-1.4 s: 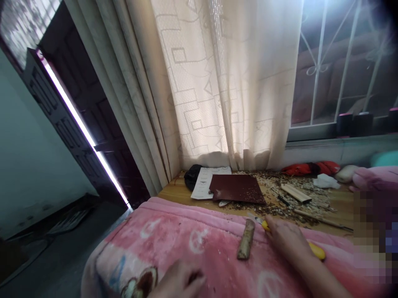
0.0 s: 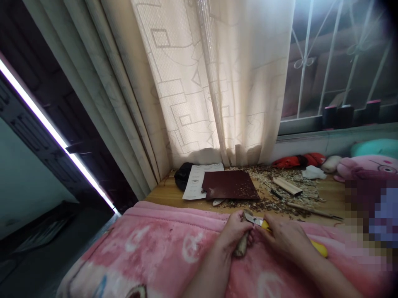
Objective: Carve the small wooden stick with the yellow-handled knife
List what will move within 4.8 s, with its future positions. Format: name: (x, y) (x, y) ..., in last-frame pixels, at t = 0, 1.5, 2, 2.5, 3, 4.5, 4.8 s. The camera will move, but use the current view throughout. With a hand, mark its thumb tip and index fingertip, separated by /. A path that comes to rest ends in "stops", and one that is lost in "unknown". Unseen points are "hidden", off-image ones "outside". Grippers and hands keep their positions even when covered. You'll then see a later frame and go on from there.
yellow-handled utility knife: (284, 234) (281, 232) (283, 226) (284, 233) (283, 233) (278, 231) (277, 230)
left hand: (254, 228)/(253, 220) (252, 229)/(254, 224) (261, 235)/(261, 235) (257, 226)/(261, 229) (255, 231)/(257, 227) (256, 226)/(258, 226) (257, 227)/(259, 226)
right hand: (260, 226)/(267, 227) (271, 227)/(265, 223) (271, 218)/(271, 219) (272, 229)/(269, 225) (272, 229)/(268, 226) (267, 226)/(264, 225) (266, 225)/(262, 222)

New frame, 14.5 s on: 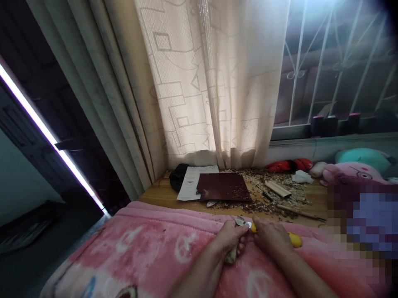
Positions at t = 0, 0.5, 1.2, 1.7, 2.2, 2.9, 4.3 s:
left hand: (249, 225)/(247, 232) (249, 224)/(248, 233) (248, 225)/(248, 231) (250, 226)/(250, 236) (250, 226)/(249, 236) (251, 225)/(247, 237) (249, 232)/(251, 242)

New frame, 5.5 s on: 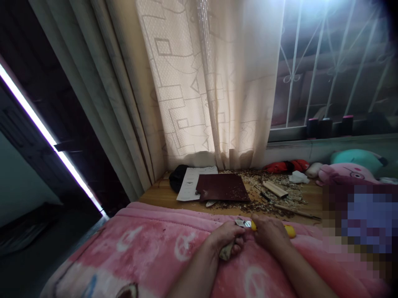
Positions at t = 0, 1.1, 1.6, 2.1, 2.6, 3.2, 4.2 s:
small wooden stick: hidden (232, 237) (234, 235) (235, 233) (239, 225) (234, 226) (237, 232)
yellow-handled utility knife: (266, 228) (269, 223) (270, 221) (271, 220) (270, 220) (270, 220) (267, 224)
right hand: (257, 227)/(255, 224) (262, 221)/(260, 220) (263, 218)/(262, 218) (264, 217)/(263, 217) (262, 217)/(261, 217) (261, 216)/(263, 216) (261, 222)/(260, 221)

